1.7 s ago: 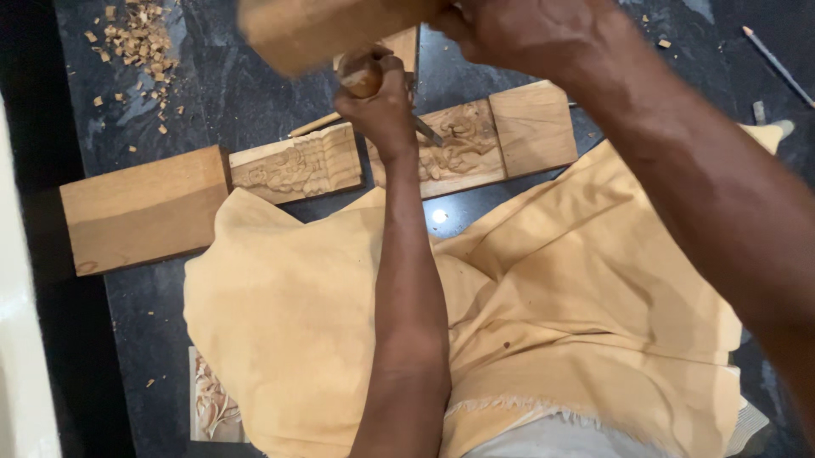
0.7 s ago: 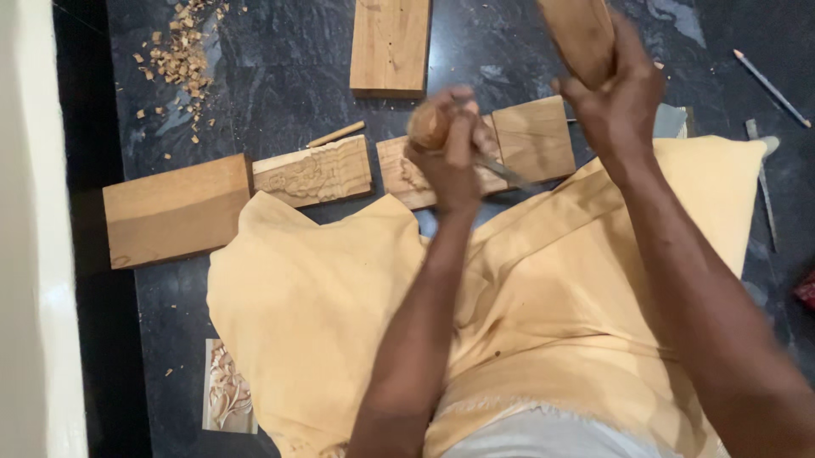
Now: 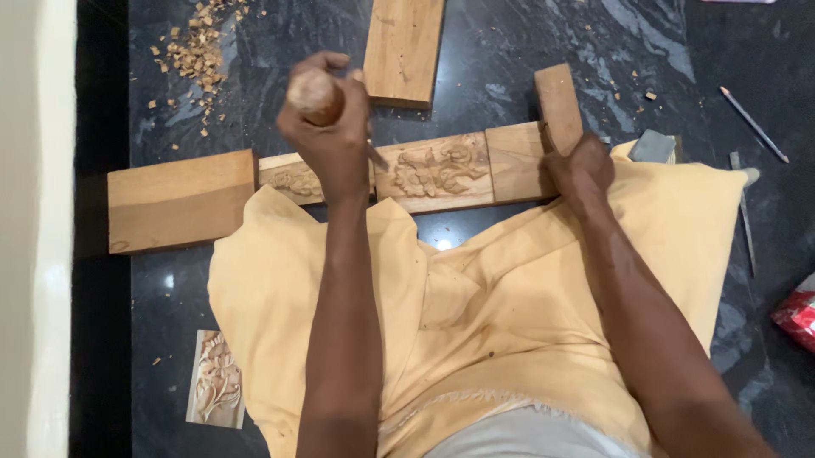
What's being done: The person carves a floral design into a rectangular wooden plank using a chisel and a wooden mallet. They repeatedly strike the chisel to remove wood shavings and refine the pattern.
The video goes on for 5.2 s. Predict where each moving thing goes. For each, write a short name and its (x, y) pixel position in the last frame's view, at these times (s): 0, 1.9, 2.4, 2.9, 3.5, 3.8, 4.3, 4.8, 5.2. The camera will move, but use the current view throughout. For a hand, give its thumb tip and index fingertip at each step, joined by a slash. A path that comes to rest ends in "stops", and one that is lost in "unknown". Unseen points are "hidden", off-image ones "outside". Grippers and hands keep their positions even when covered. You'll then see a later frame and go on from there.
wooden block mallet: (562, 117) (528, 132) stops
wooden-handled chisel: (335, 117) (574, 158) (571, 158) (569, 160) (570, 159) (568, 163) (566, 167) (564, 169) (565, 161)
photo card of a floral carving: (216, 379) (216, 379) (216, 379) (216, 379) (216, 379) (215, 376) (208, 373) (203, 385) (7, 218)
left hand: (354, 79)/(347, 70) outside unknown
right hand: (545, 159)/(574, 143) (572, 136)/(560, 141) (567, 137)/(554, 145) (566, 140)/(552, 149) (567, 138)/(552, 148) (566, 142)/(550, 151) stops

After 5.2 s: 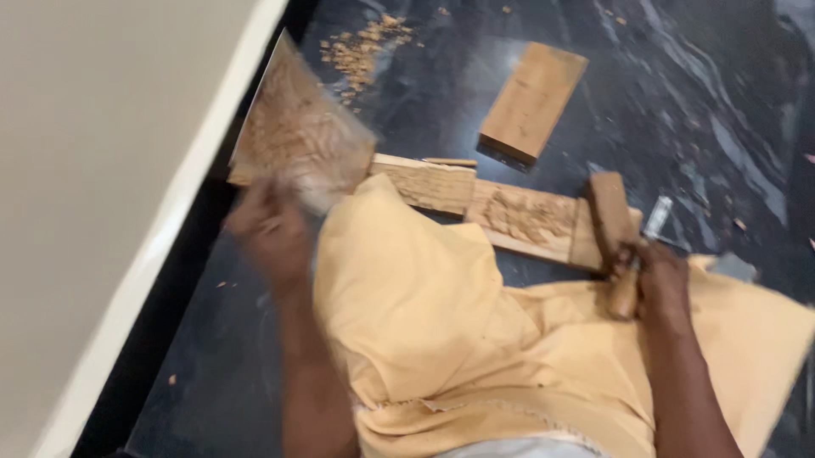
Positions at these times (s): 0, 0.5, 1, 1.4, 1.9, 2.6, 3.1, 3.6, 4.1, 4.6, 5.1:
wooden block mallet: (611, 219) (611, 221) (610, 220) (609, 221) (631, 224) (645, 214) (646, 213) (651, 210) (647, 197) (656, 198) (656, 198)
wooden-handled chisel: (638, 258) (639, 258) (638, 258) (637, 259) (631, 265) (627, 273) (627, 272) (628, 272) (632, 276) (708, 205) (667, 208)
photo card of a floral carving: (301, 127) (416, 155) (422, 167) (422, 168) (413, 168) (271, 295) (288, 280) stops
left hand: (293, 179)/(292, 190) (390, 175)/(399, 175) (390, 180)/(405, 166) (389, 182)/(401, 168) (353, 181)/(368, 168) (253, 308)/(250, 308) (217, 293)/(209, 302) (438, 167)/(419, 121) (462, 167)/(460, 154) (497, 194)/(478, 180) (509, 205)/(500, 199)
right hand: (638, 241)/(623, 243) (641, 238)/(626, 243) (642, 238)/(625, 242) (640, 237)/(624, 242) (634, 246)/(620, 248) (629, 249)/(615, 254) (628, 247)/(617, 253) (629, 247)/(620, 252) (630, 253)/(619, 257) (700, 191)/(692, 195) (659, 204)/(668, 203)

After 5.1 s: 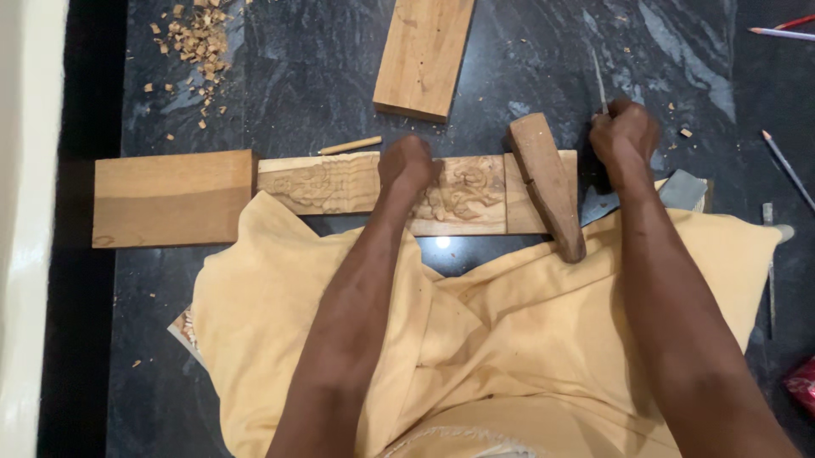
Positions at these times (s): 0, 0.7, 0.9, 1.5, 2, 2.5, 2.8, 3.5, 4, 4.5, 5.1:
wooden block mallet: (548, 179) (548, 179) (548, 179) (548, 179) (548, 179) (548, 179) (531, 215) (515, 229) (520, 220) (522, 220) (384, 87)
wooden-handled chisel: (606, 117) (596, 114) (598, 112) (605, 122) (514, 171) (405, 114) (376, 148) (383, 167) stops
left hand: (437, 161)/(427, 156) (419, 119)/(413, 122) (406, 106)/(401, 109) (367, 103)/(376, 94) (535, 186)/(562, 111) (419, 85)/(408, 79) (343, 108)/(344, 113) (352, 136)/(352, 146) (358, 141)/(357, 150) (359, 142)/(357, 149) (364, 137)/(363, 142)
right hand: (597, 115)/(606, 110) (586, 110)/(605, 100) (597, 107)/(612, 97) (601, 131)/(612, 128) (547, 190)/(544, 162) (547, 177)/(581, 145) (538, 198)/(579, 157) (540, 204)/(572, 165) (544, 200)/(573, 169) (545, 200)/(572, 168) (447, 65)/(459, 16)

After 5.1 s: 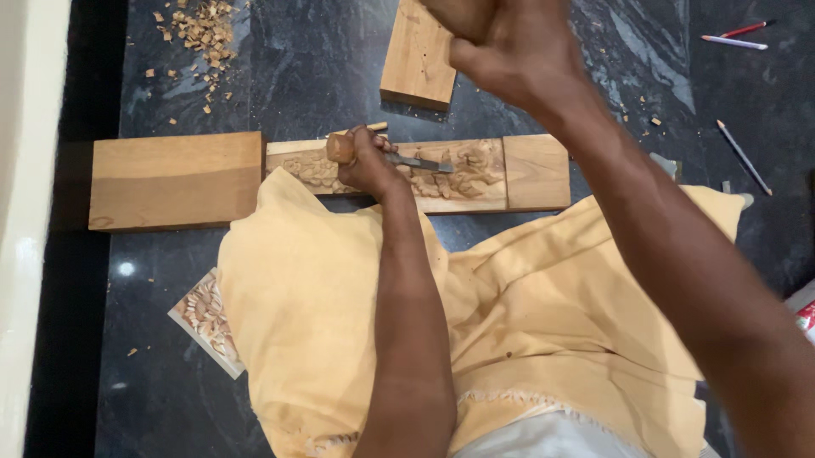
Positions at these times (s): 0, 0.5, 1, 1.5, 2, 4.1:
wooden block mallet: (461, 15) (249, 55) (280, 41) (288, 73) (295, 101) (320, 121)
wooden-handled chisel: (387, 156) (392, 158) (384, 153) (389, 155) (398, 149) (411, 151)
left hand: (365, 128)/(365, 132) (369, 127)/(368, 132) (356, 121)/(355, 129) (367, 121)/(366, 125) (380, 116)/(374, 117) (390, 113)/(383, 117)
right hand: (457, 51)/(469, 7) (328, 60)/(273, 25) (376, 55)/(366, 39) (403, 10)/(417, 33) (353, 70)/(324, 55) (361, 81)/(321, 58)

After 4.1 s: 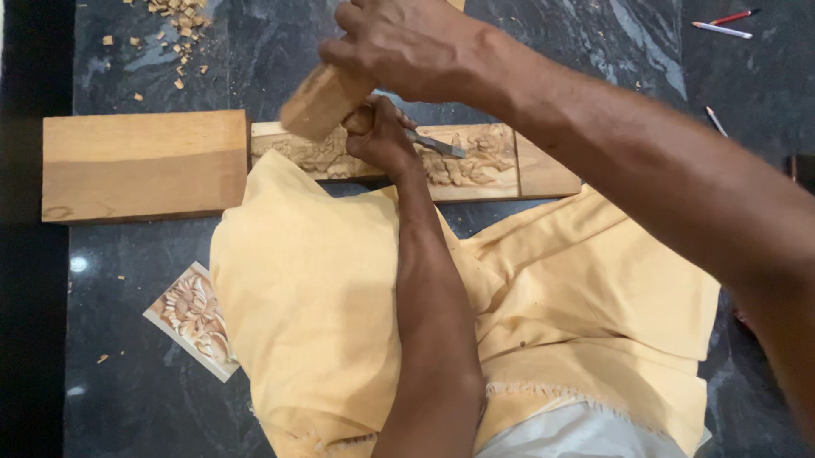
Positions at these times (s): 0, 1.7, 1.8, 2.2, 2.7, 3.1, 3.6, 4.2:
wooden block mallet: (331, 93) (325, 38) (318, 13) (361, 76) (363, 81) (366, 85) (482, 67) (643, 42)
wooden-handled chisel: (405, 134) (414, 125) (415, 126) (417, 129) (416, 126) (422, 130) (392, 94) (408, 127)
left hand: (383, 93)/(376, 97) (407, 84)/(404, 84) (410, 84)/(404, 83) (409, 86)/(404, 87) (407, 86)/(405, 88) (408, 88)/(408, 92) (383, 64)/(371, 55) (397, 78)/(392, 80)
right hand: (360, 54)/(316, 25) (403, 37)/(379, 8) (415, 38)/(402, 20) (420, 50)/(386, 24) unknown

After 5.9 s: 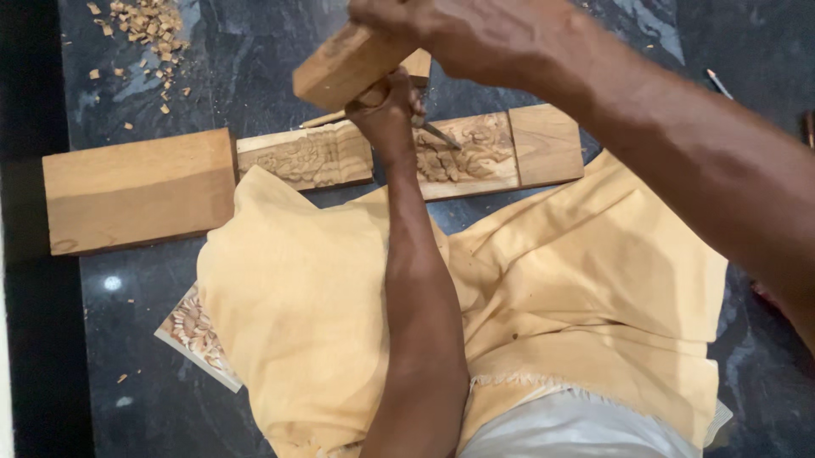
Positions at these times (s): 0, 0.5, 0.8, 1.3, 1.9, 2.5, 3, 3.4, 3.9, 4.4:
wooden block mallet: (360, 61) (336, 38) (377, 61) (391, 76) (618, 86) (616, 69) (550, 36) (431, 69) (398, 38) (388, 55)
wooden-handled chisel: (410, 117) (408, 113) (417, 117) (422, 121) (395, 117) (406, 114) (413, 114) (427, 124) (413, 125) (413, 127)
left hand: (402, 67)/(403, 69) (408, 69)/(409, 69) (414, 71)/(411, 75) (419, 80)/(405, 75) (377, 62)/(378, 64) (399, 70)/(404, 63) (415, 69)/(419, 66) (438, 81)/(431, 86) (421, 93)/(420, 94) (422, 99)/(417, 95)
right hand: (423, 22)/(372, 3) (429, 29)/(386, 14) (444, 39)/(405, 7) (460, 51)/(427, 24) (585, 130)/(602, 105) (576, 114)/(623, 50) (545, 75)/(589, 25) (514, 71)/(488, 22) (483, 68)/(452, 14) (473, 61)/(427, 23)

